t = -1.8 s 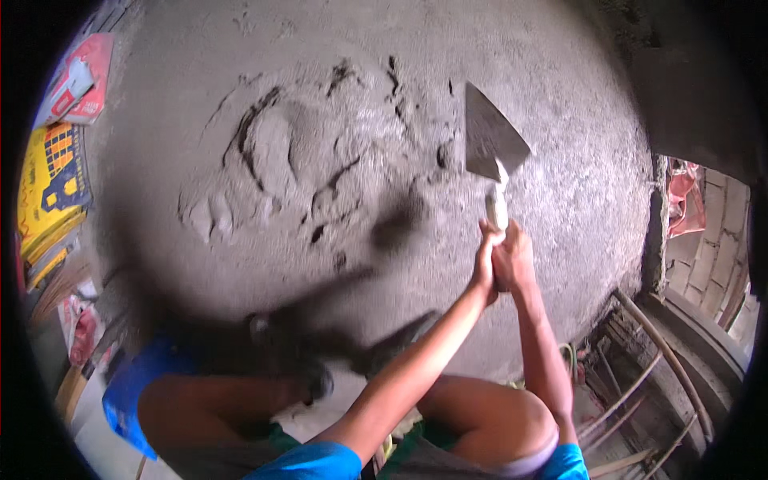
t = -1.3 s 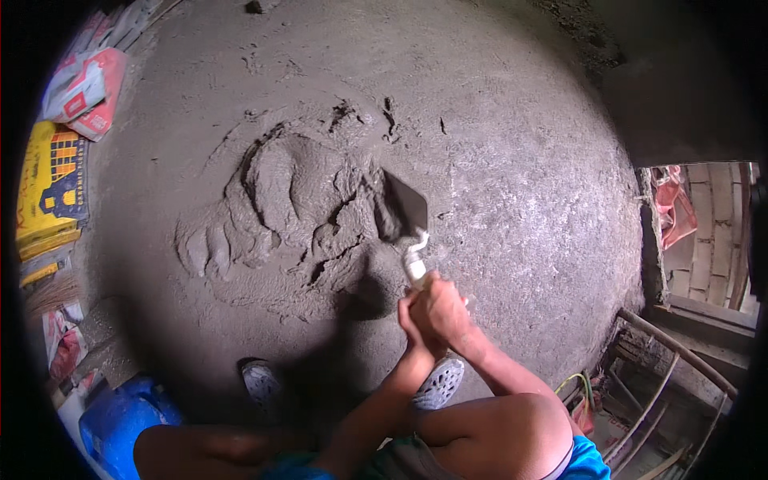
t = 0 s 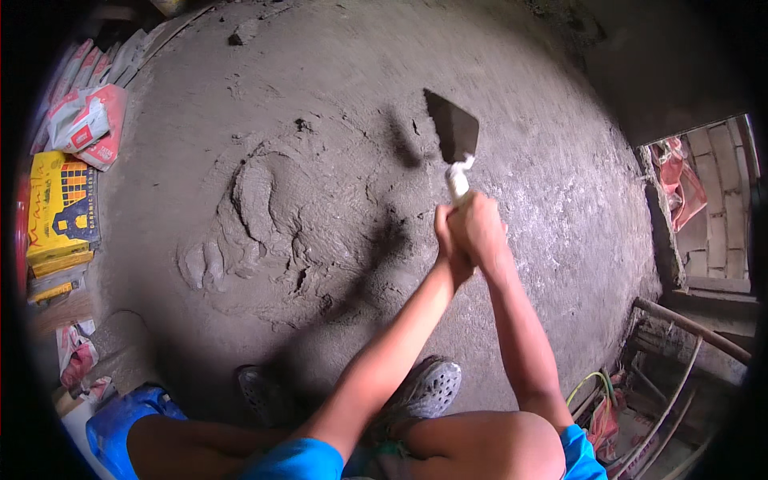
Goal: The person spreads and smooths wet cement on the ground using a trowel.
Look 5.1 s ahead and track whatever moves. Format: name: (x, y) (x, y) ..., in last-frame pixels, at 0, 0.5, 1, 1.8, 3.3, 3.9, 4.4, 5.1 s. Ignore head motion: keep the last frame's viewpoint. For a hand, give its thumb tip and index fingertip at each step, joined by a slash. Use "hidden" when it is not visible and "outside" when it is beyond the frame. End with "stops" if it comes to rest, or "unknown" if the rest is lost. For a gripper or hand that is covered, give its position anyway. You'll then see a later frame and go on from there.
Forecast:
metal trowel with white handle: (460, 146) (353, 211) (457, 244) (488, 251) (495, 271) (417, 254) (495, 242) (500, 256)
left hand: (447, 206)/(484, 210) (347, 271)/(390, 260) (430, 307)/(457, 308) (471, 331)/(471, 341) (429, 386)/(432, 369) (406, 359)/(412, 359) (483, 291)/(489, 302) (488, 324)/(478, 324)
right hand: (457, 208)/(465, 217) (356, 284)/(372, 270) (439, 312)/(448, 317) (473, 324)/(483, 313) (471, 337)/(482, 333) (421, 337)/(427, 327) (472, 301)/(482, 299) (471, 325)/(481, 319)

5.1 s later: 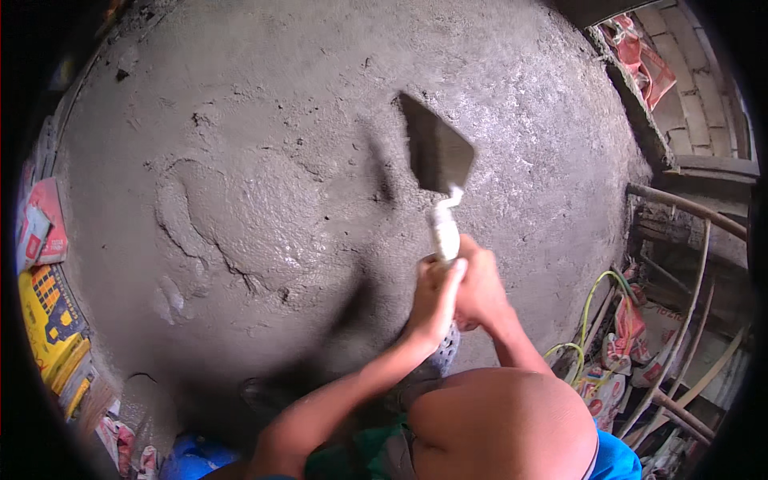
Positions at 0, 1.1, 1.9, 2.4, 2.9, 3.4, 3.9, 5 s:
metal trowel with white handle: (445, 175) (406, 108) (331, 208) (420, 61) (322, 208) (251, 46) (230, 130) (167, 149)
left hand: (457, 262)/(448, 262) (444, 184)/(447, 194) (372, 300)/(405, 299) (450, 179)/(463, 190) (332, 280)/(372, 257) (285, 62)/(313, 65) (293, 142)/(273, 121) (203, 113)/(211, 128)
right hand: (435, 269)/(448, 257) (436, 203)/(436, 190) (373, 296)/(380, 280) (445, 115)/(451, 116) (364, 287)/(371, 271) (300, 73)/(308, 70) (301, 154)/(284, 136) (221, 150)/(220, 134)

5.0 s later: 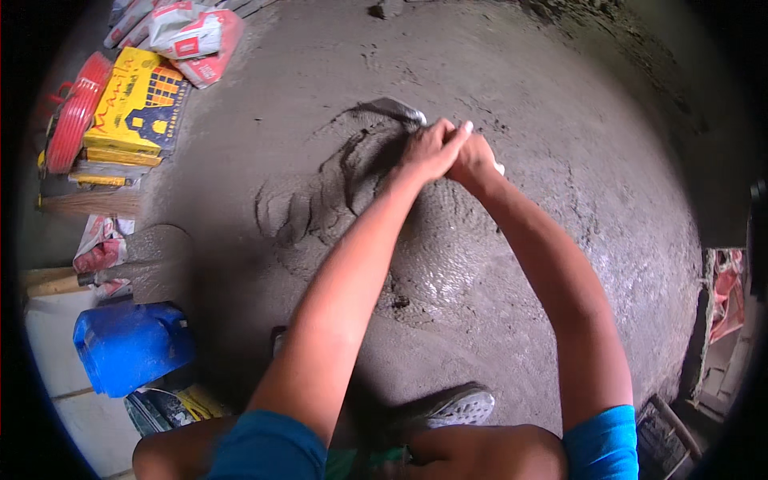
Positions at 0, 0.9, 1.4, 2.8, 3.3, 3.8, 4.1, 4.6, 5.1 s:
metal trowel with white handle: (404, 113) (556, 147) (455, 80) (448, 45) (387, 44) (427, 137) (495, 47) (455, 87) (499, 61)
left hand: (470, 126)/(452, 135) (452, 292)/(481, 245) (389, 99)/(391, 40) (224, 342)/(218, 278) (207, 391)/(201, 310) (233, 353)/(226, 280) (239, 362)/(222, 294) (238, 343)/(223, 287) (235, 353)/(227, 296)
right hand: (441, 156)/(446, 143) (619, 227)/(629, 221) (517, 145)/(524, 138) (502, 76)/(500, 70) (427, 64)/(427, 63) (493, 153)/(490, 147) (534, 87)/(536, 80) (500, 116)/(505, 118) (534, 101)/(542, 94)

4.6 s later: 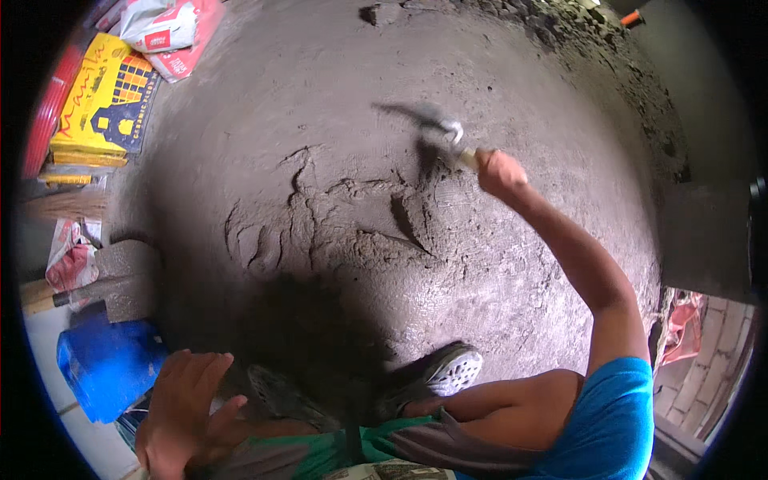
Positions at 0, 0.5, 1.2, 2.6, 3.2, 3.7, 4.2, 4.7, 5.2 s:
metal trowel with white handle: (439, 124) (492, 101) (400, 186) (354, 180) (339, 55) (263, 75) (322, 167) (250, 122) (270, 203)
left hand: (244, 412)/(222, 366) (244, 421)/(231, 382) (338, 309)/(353, 269) (406, 246)/(400, 217) (370, 189)/(331, 156) (260, 195)/(251, 188) (288, 203)/(282, 197) (392, 242)/(383, 246) (277, 294)/(275, 309)
right hand: (481, 162)/(485, 163) (519, 150)/(529, 142) (462, 219)/(463, 212) (423, 193)/(418, 183) (407, 91)/(400, 80) (301, 96)/(302, 87) (378, 156)/(370, 154) (317, 120)/(314, 118) (326, 176)/(316, 174)

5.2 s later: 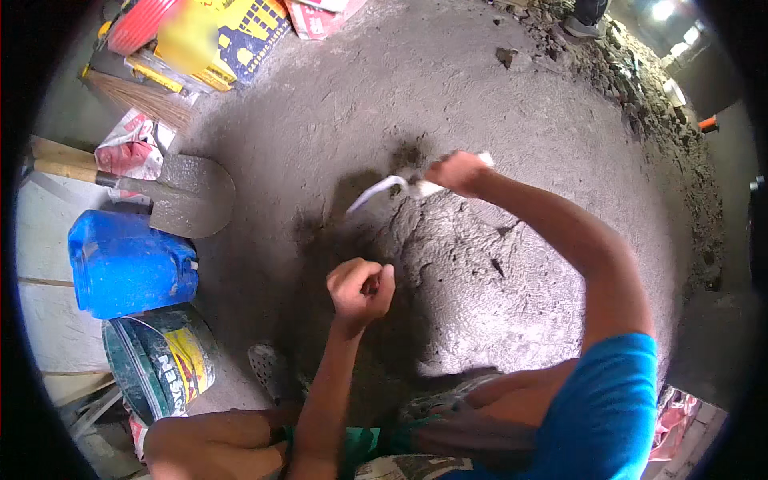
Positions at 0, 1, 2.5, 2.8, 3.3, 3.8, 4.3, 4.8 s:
metal trowel with white handle: (385, 185) (342, 263) (375, 321) (371, 323) (409, 314) (348, 303) (396, 294) (307, 262)
left hand: (392, 263)/(383, 277) (361, 300)/(347, 316) unknown
right hand: (446, 182)/(437, 176) (351, 328)/(373, 319) (361, 329)/(375, 336) (356, 330)/(374, 334) (411, 348)/(412, 361) (336, 305)/(340, 314) (391, 330)/(394, 343) (339, 306)/(346, 308)

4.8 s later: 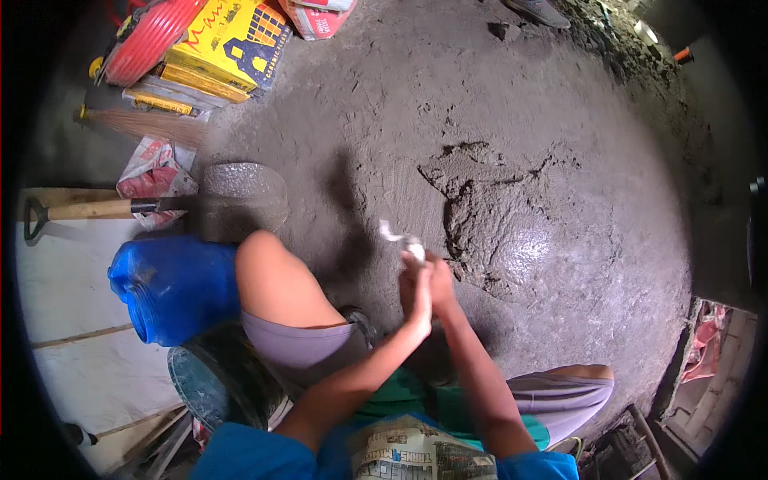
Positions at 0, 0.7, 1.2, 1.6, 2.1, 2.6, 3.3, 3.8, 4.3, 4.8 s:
metal trowel with white handle: (385, 228) (481, 256) (345, 182) (447, 205) (512, 244) (421, 262) (525, 264) (530, 267) (568, 335) (522, 288)
left hand: (436, 262)/(433, 265) (503, 299)/(498, 303) (378, 207)/(384, 217) (460, 239)/(452, 251) (528, 292)/(510, 296) (461, 303)/(460, 301) (550, 294)/(532, 287) (526, 347)/(507, 327) (506, 339)/(494, 331) (483, 282)/(459, 299)
right hand: (423, 260)/(426, 263) (491, 290)/(496, 301) (371, 208)/(383, 214) (448, 236)/(453, 248) (512, 286)/(514, 298) (448, 298)/(459, 302) (535, 293)/(537, 297) (523, 325)/(522, 327) (542, 341)/(538, 350) (474, 278)/(489, 290)

